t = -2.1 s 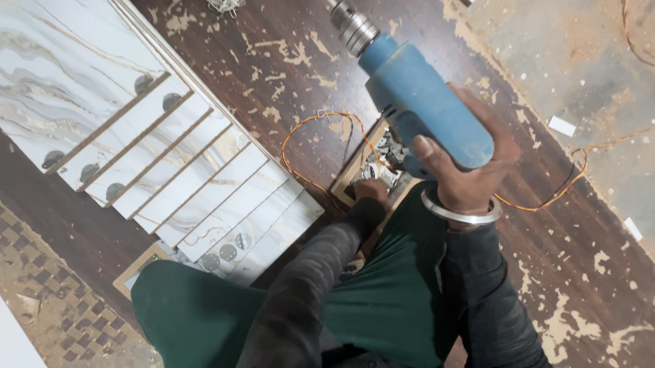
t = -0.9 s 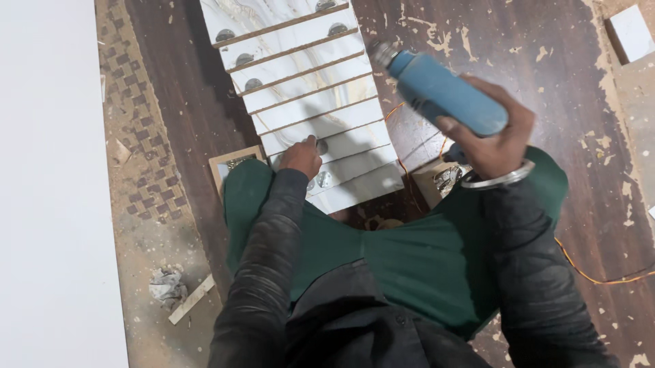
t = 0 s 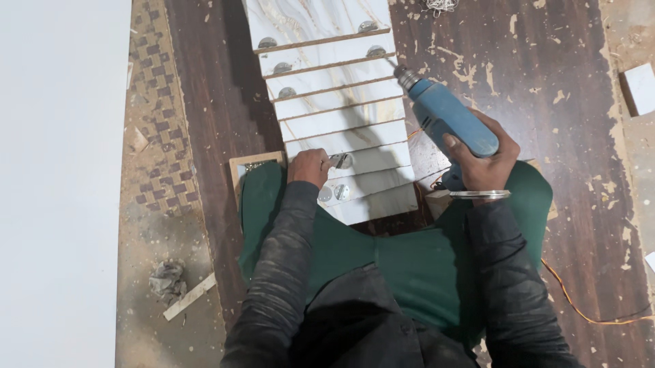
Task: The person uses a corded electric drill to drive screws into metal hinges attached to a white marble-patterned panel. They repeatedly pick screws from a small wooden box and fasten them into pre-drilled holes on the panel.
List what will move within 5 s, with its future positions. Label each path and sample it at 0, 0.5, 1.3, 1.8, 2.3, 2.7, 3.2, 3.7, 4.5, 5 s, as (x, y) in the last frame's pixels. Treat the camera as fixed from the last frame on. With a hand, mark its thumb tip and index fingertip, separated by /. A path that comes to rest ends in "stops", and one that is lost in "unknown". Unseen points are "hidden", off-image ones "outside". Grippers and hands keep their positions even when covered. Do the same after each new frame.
blue corded electric drill: (450, 118) (457, 129) (447, 121) (445, 122) (444, 125) (442, 126) (450, 124) (450, 131) (472, 82) (459, 76)
round metal hinge: (334, 160) (356, 112) (340, 163) (340, 162) (340, 160) (346, 165) (356, 111) (372, 81) (382, 88) (378, 95)
left hand: (330, 162)/(324, 162) (353, 109)/(347, 113) (342, 171)/(341, 170) (339, 170)/(335, 165) (343, 167)/(335, 165) (348, 163)/(342, 166) (356, 113)/(348, 111) (367, 84)/(362, 82) (375, 97)/(375, 92) (375, 100)/(374, 95)
right hand: (448, 138)/(468, 113) (456, 149)/(473, 127) (447, 140)/(461, 119) (444, 139)/(459, 117) (440, 141)/(457, 117) (440, 142)/(457, 119) (447, 141)/(465, 120) (448, 148)/(467, 124) (473, 105)/(489, 67) (467, 101)/(473, 56)

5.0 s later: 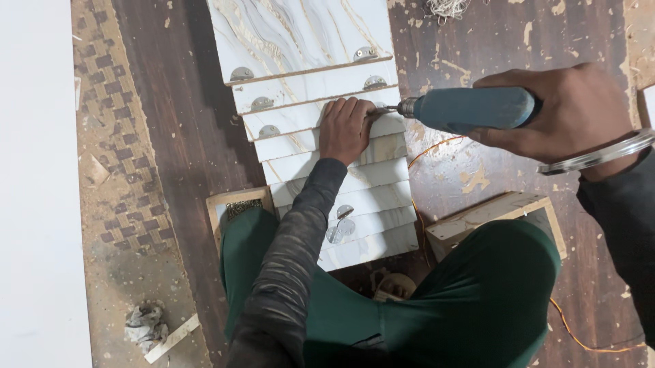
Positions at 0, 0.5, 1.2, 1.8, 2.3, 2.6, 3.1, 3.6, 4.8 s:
blue corded electric drill: (471, 108) (466, 105) (433, 90) (430, 103) (424, 103) (419, 91) (464, 128) (463, 143) (441, 83)
left hand: (369, 117)/(369, 112) (367, 118)/(371, 112) (380, 118)/(374, 116) (383, 121)/(373, 122) (384, 119)/(375, 122) (384, 111)/(375, 113) (362, 94)/(370, 88) (361, 103)/(369, 105) (372, 89)/(380, 78)
right hand: (479, 139)/(488, 86) (475, 135)/(481, 82) (434, 117)/(445, 63) (435, 126)/(441, 73) (437, 98)/(422, 79) (424, 101)/(417, 56) (465, 156)/(481, 100) (463, 168)/(479, 118) (439, 108)/(456, 61)

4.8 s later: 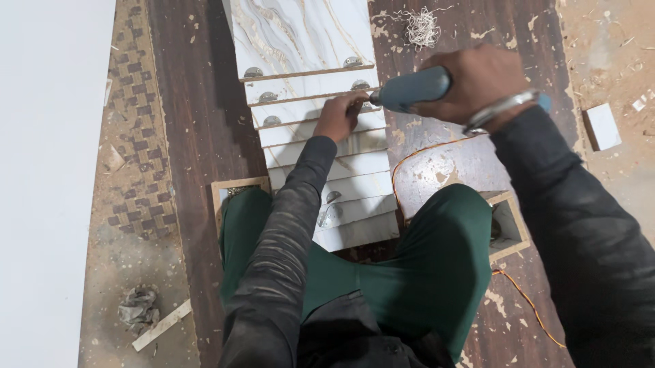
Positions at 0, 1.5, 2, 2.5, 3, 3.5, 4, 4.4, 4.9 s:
blue corded electric drill: (414, 89) (381, 79) (359, 92) (401, 89) (390, 182) (379, 206) (383, 212) (391, 216) (398, 197)
left hand: (361, 102)/(368, 94) (356, 121)/(363, 109) (361, 113)/(366, 103) (318, 140)/(329, 136) (326, 154)/(334, 152) (326, 154)/(333, 155) (322, 161)/(334, 162) (323, 162)/(334, 163) (311, 167)/(311, 177)
right hand: (413, 108)/(425, 72) (384, 95)/(408, 55) (383, 106)/(376, 75) (406, 115)/(429, 77) (392, 202)/(402, 166) (380, 230)/(386, 190) (389, 245)/(394, 190) (411, 246)/(387, 197) (404, 220)/(408, 181)

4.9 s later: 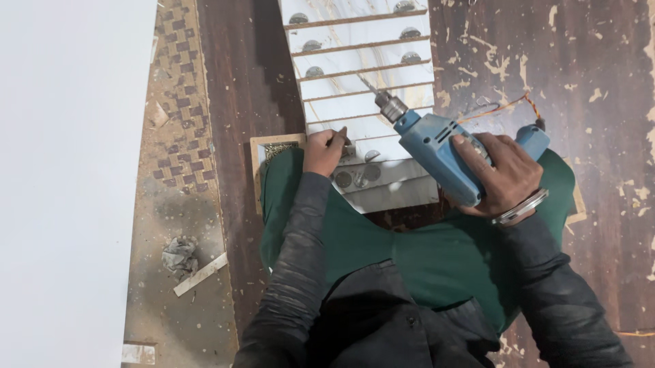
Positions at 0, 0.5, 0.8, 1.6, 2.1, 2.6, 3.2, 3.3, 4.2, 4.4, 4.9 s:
blue corded electric drill: (442, 155) (461, 154) (520, 108) (501, 94) (488, 90) (487, 83) (461, 79) (462, 81) (461, 131) (462, 132) (446, 138)
round metal hinge: (372, 156) (367, 157) (394, 99) (412, 93) (413, 93) (413, 91) (416, 90) (417, 90) (414, 81) stops
left hand: (346, 132)/(345, 144) (367, 158)/(364, 154) (391, 103)/(386, 96) (405, 104)/(406, 98) (404, 102)/(405, 98) (410, 102)/(408, 101) (414, 105)/(412, 105) (415, 104)/(411, 104) (386, 89)/(395, 95) (387, 88)/(391, 96) (374, 84)/(385, 83)
right hand: (447, 182)/(456, 137) (457, 180)/(487, 135) (516, 137)/(552, 83) (509, 128)/(514, 73) (497, 123)/(497, 69) (492, 113)/(496, 61) (480, 92)/(469, 53) (497, 85)/(470, 54) (464, 160)/(481, 112) (462, 157)/(483, 112) (452, 159)/(463, 117)

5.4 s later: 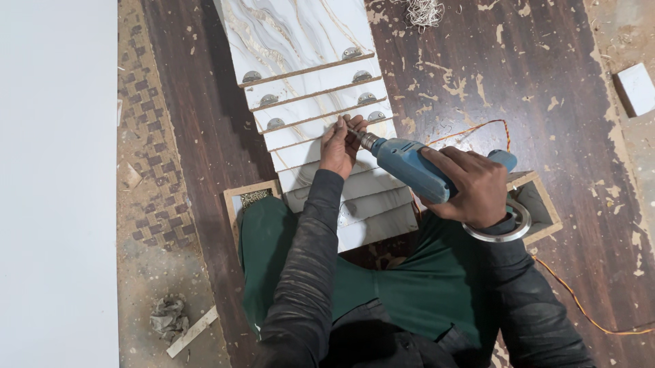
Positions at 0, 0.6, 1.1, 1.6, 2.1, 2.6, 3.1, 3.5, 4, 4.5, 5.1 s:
blue corded electric drill: (413, 169) (423, 148) (423, 109) (413, 105) (403, 90) (403, 111) (404, 116) (383, 174) (379, 193) (391, 201) (391, 185)
left hand: (340, 118)/(349, 117) (352, 113)/(360, 117) (363, 126)/(377, 112) (366, 125)/(375, 109) (347, 140)/(362, 137) (369, 146)/(375, 149) (337, 145)/(347, 136) (311, 151)/(321, 147) (310, 152)/(321, 151) (311, 157)/(322, 159) (341, 179)/(326, 182)
right hand: (420, 188)/(426, 149) (425, 169)/(437, 128) (427, 128)/(435, 91) (421, 120)/(422, 87) (411, 109)/(427, 67) (435, 116)/(414, 94) (414, 134)/(407, 97) (395, 196)/(386, 156) (385, 215)/(378, 175) (399, 223)/(390, 184) (397, 210)/(396, 168)

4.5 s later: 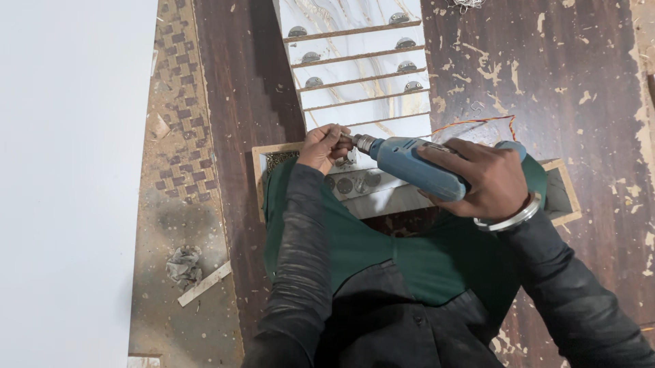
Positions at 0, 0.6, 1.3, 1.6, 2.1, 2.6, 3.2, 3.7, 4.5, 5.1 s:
blue corded electric drill: (420, 169) (421, 155) (419, 135) (407, 109) (391, 100) (392, 97) (344, 74) (350, 83) (385, 87) (375, 125)
round metal hinge: (343, 160) (349, 156) (328, 109) (336, 106) (338, 108) (337, 109) (340, 110) (341, 111) (337, 103) (337, 103)
left hand: (336, 128)/(346, 132) (360, 157)/(345, 158) (328, 112)/(323, 109) (326, 114)/(329, 106) (329, 116)/(332, 107) (331, 116)/(331, 107) (337, 118)/(336, 113) (338, 116)/(336, 111) (302, 116)/(308, 105) (316, 123)/(318, 117)
right hand: (425, 192)/(422, 151) (423, 181)/(428, 137) (420, 157)/(424, 113) (413, 135)/(415, 87) (398, 121)/(395, 80) (401, 118)/(396, 77) (356, 94)/(349, 46) (372, 94)/(351, 67) (400, 109)/(392, 60) (381, 146)/(383, 104)

